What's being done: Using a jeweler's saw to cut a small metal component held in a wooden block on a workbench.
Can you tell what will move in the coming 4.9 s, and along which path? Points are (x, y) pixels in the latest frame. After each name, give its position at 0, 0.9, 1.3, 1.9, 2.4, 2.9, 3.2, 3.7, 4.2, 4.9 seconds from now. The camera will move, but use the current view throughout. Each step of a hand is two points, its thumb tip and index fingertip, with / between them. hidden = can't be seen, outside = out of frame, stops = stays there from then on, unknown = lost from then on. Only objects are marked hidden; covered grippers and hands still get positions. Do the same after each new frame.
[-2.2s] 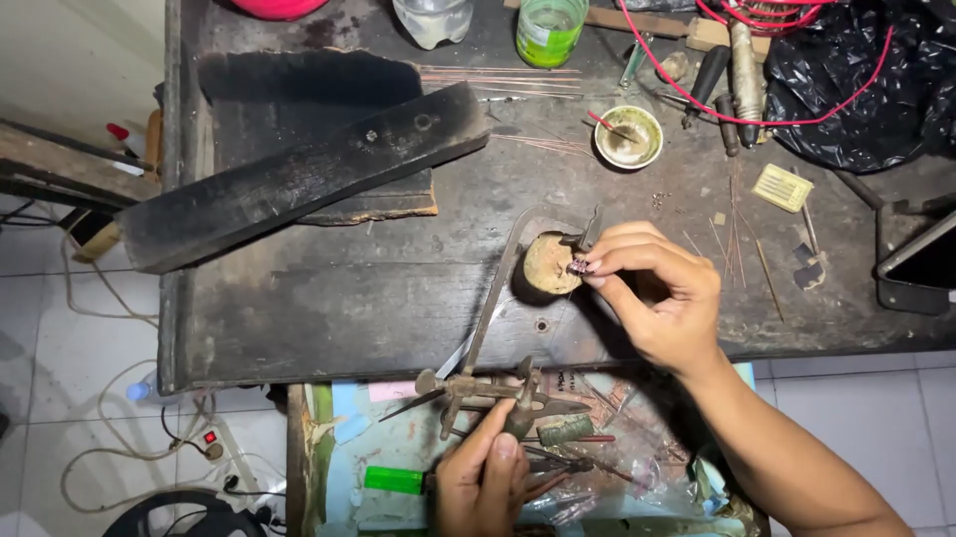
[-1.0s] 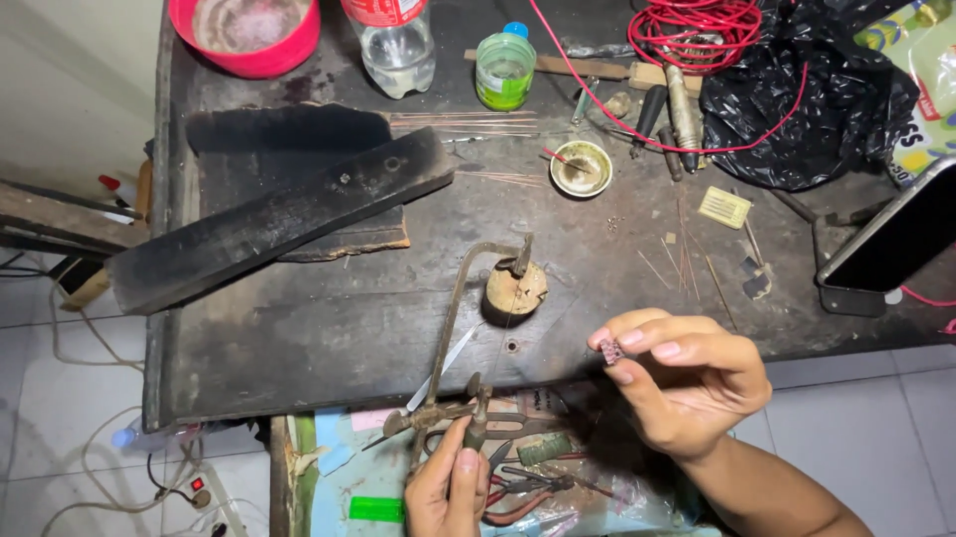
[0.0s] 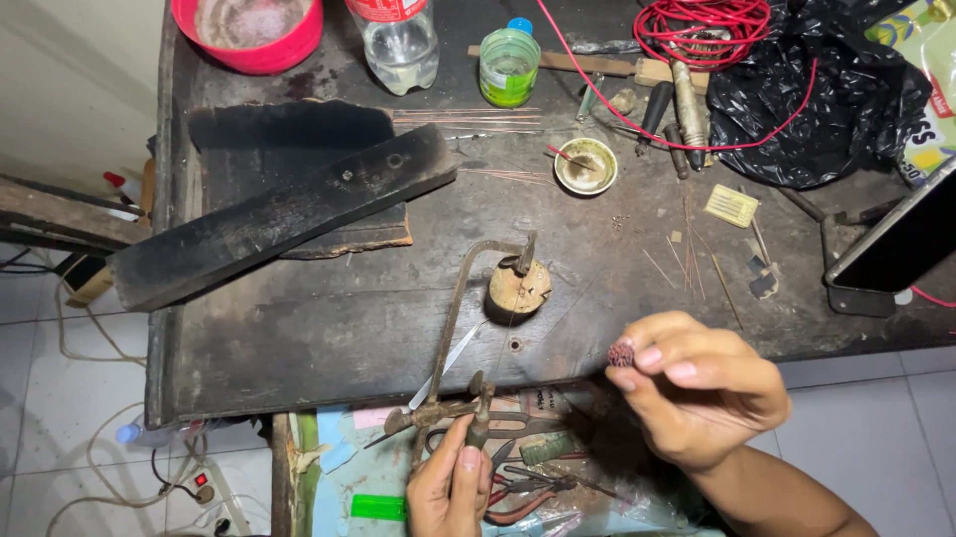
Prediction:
rusty jeweler's saw: (444, 346) (596, 351) (591, 343) (586, 338) (593, 334) (593, 331) (591, 325) (590, 314) (587, 336) (596, 372)
small copper-colored metal component: (620, 355) (539, 283) stops
left hand: (473, 451)/(471, 413) (507, 423)/(513, 434) (508, 418)/(506, 401) (505, 415)/(505, 377) (511, 418)/(509, 373) (515, 414)/(514, 366) (517, 413)/(514, 361) (520, 402)/(514, 351) (508, 418)/(510, 369) (503, 449)/(510, 409)
right hand: (619, 373)/(679, 376) (549, 285)/(553, 283) stops

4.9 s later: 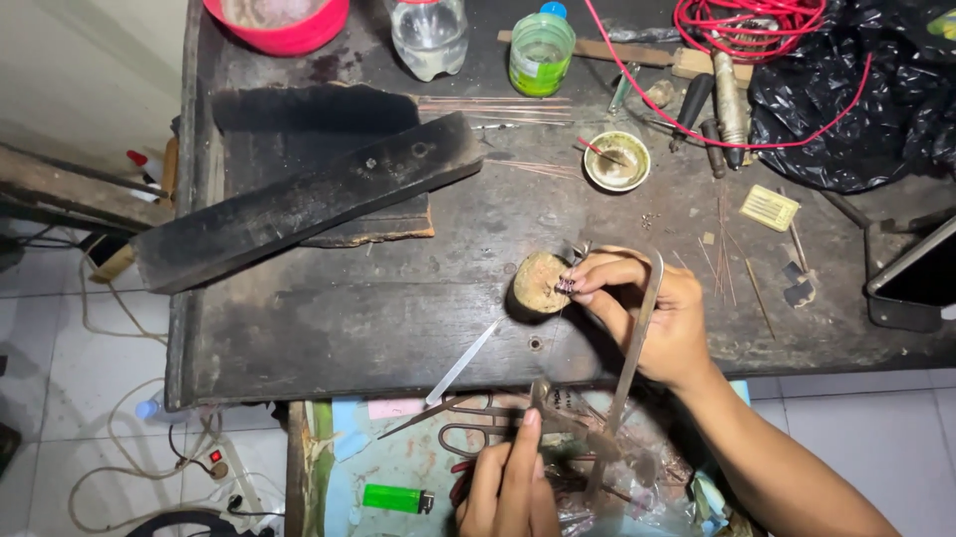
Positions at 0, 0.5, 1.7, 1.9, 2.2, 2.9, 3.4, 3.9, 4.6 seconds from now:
rusty jeweler's saw: (626, 380) (637, 351) (630, 375) (636, 353) (634, 355) (628, 372) (624, 390) (623, 383) (606, 377)
left hand: (525, 455)/(535, 414) (538, 424)/(544, 382) (530, 448)/(534, 407) (530, 427)/(535, 387) (532, 434)/(535, 390) (526, 442)/(532, 401) (520, 460)/(528, 422) (522, 456)/(531, 412) (517, 451)/(523, 412)

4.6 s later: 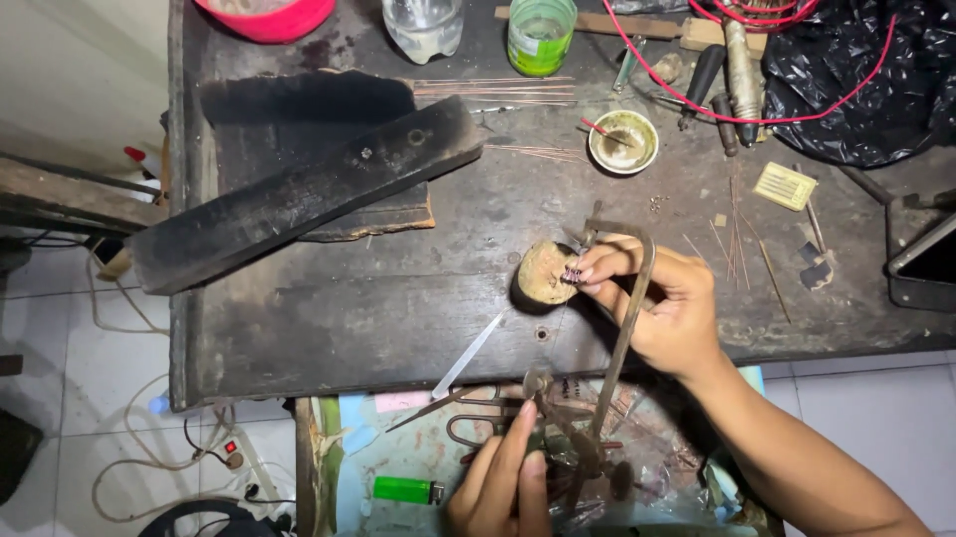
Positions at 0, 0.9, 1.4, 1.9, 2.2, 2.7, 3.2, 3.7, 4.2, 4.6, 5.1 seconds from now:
rusty jeweler's saw: (615, 370) (484, 319) (478, 340) (469, 340) (475, 336) (474, 332) (474, 332) (532, 368) (647, 347) (639, 336) (636, 338)
small copper-colored metal component: (572, 274) (573, 276) (575, 276) (624, 292) (656, 348) (663, 361) (660, 341) (616, 279) (575, 274) stops
left hand: (526, 447)/(530, 408) (516, 441)/(530, 394) (511, 457)/(526, 414) (498, 452)/(504, 410) (504, 446)/(507, 407) (506, 446)/(508, 401) (508, 446)/(510, 403) (524, 456)/(516, 414) (545, 424)/(549, 382) (543, 417)/(544, 372) (544, 419)/(545, 374)
right hand: (582, 281)/(588, 284) (584, 278)/(587, 285) (586, 279)/(588, 283) (632, 304)/(658, 303) (660, 362)/(709, 358) (655, 379)/(725, 371) (653, 357)/(694, 358) (621, 290)/(625, 279) (582, 283)/(589, 277) stops

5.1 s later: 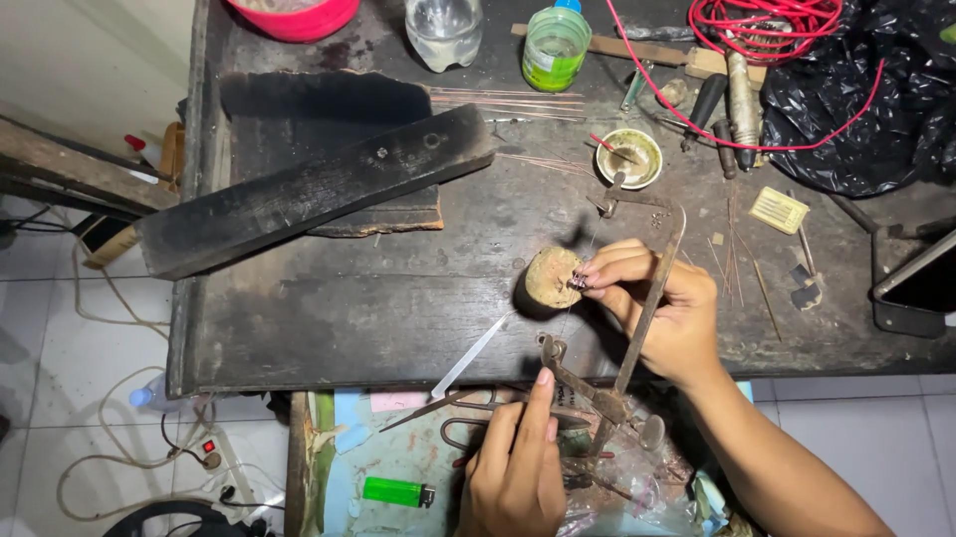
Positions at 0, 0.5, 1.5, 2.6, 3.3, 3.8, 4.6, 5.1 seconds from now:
rusty jeweler's saw: (636, 345) (644, 334) (643, 335) (631, 382) (634, 376) (634, 378) (633, 363) (616, 382)
left hand: (544, 420)/(547, 376) (557, 413)/(555, 369) (551, 408)/(555, 361) (526, 450)/(535, 412) (530, 448)/(538, 406) (530, 448)/(539, 409) (540, 429)/(541, 387) (526, 452)/(533, 412)

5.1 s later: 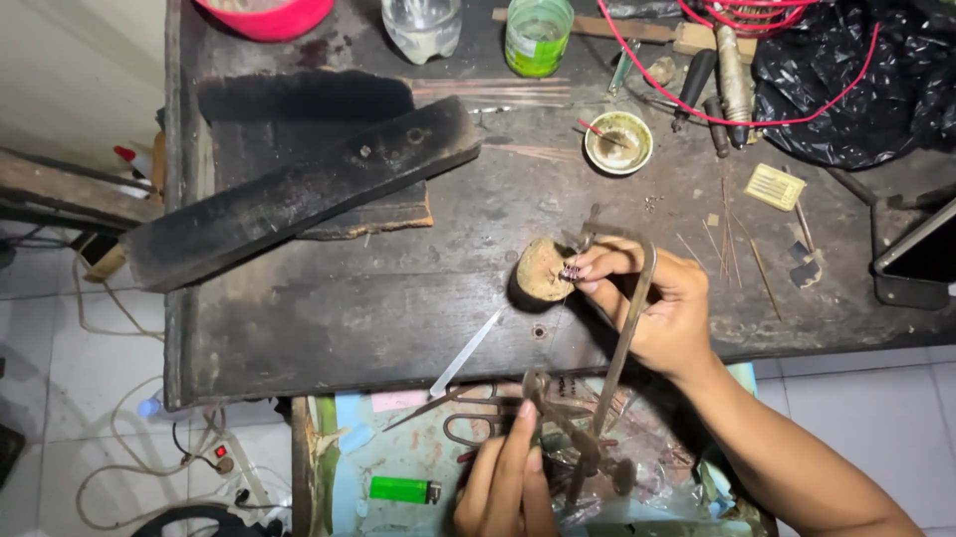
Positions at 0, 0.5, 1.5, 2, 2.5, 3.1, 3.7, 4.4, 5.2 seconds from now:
rusty jeweler's saw: (614, 373) (577, 347) (481, 324) (480, 333) (452, 369) (463, 337) stops
small copper-colored metal component: (569, 273) (571, 271) (571, 272) (572, 273) (574, 270) (620, 278) (636, 287) (641, 320) (645, 332)
left hand: (525, 448)/(531, 406) (527, 427)/(530, 388) (514, 435)/(525, 390) (516, 441)/(525, 398) (496, 469)/(508, 429) (500, 442)/(500, 400) stops
right hand: (580, 282)/(585, 277) (582, 276)/(586, 280) (583, 277)/(587, 278) (582, 279)/(588, 279) (584, 277)/(590, 277) (669, 234)/(686, 220) (622, 299)/(622, 283) (636, 333)/(654, 322) (637, 342)/(658, 324)

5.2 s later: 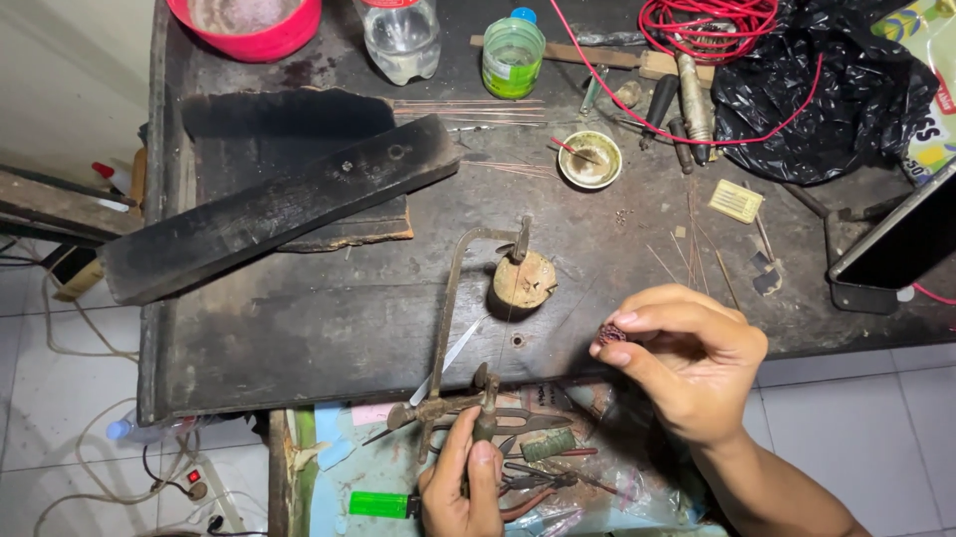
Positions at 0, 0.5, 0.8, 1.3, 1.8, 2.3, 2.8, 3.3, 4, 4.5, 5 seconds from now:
rusty jeweler's saw: (441, 343) (495, 367) (620, 370) (604, 340) (601, 339) (605, 338) (603, 328) (595, 337) (598, 337) (596, 373) (600, 378)
small copper-colored metal component: (609, 334) (579, 279) (555, 274) (544, 280) stops
left hand: (482, 447)/(480, 407) (486, 447)/(486, 420) (515, 435)/(520, 400) (517, 418)/(515, 376) (517, 416)/(514, 371) (517, 416)/(517, 371) (526, 413)/(519, 365) (519, 418)/(516, 372) (520, 413)/(518, 370) (509, 443)/(511, 402) (499, 451)/(511, 411)
right hand: (603, 344)/(622, 327) (585, 294)/(595, 282) (559, 285)/(572, 275) (554, 293)/(561, 285) stops

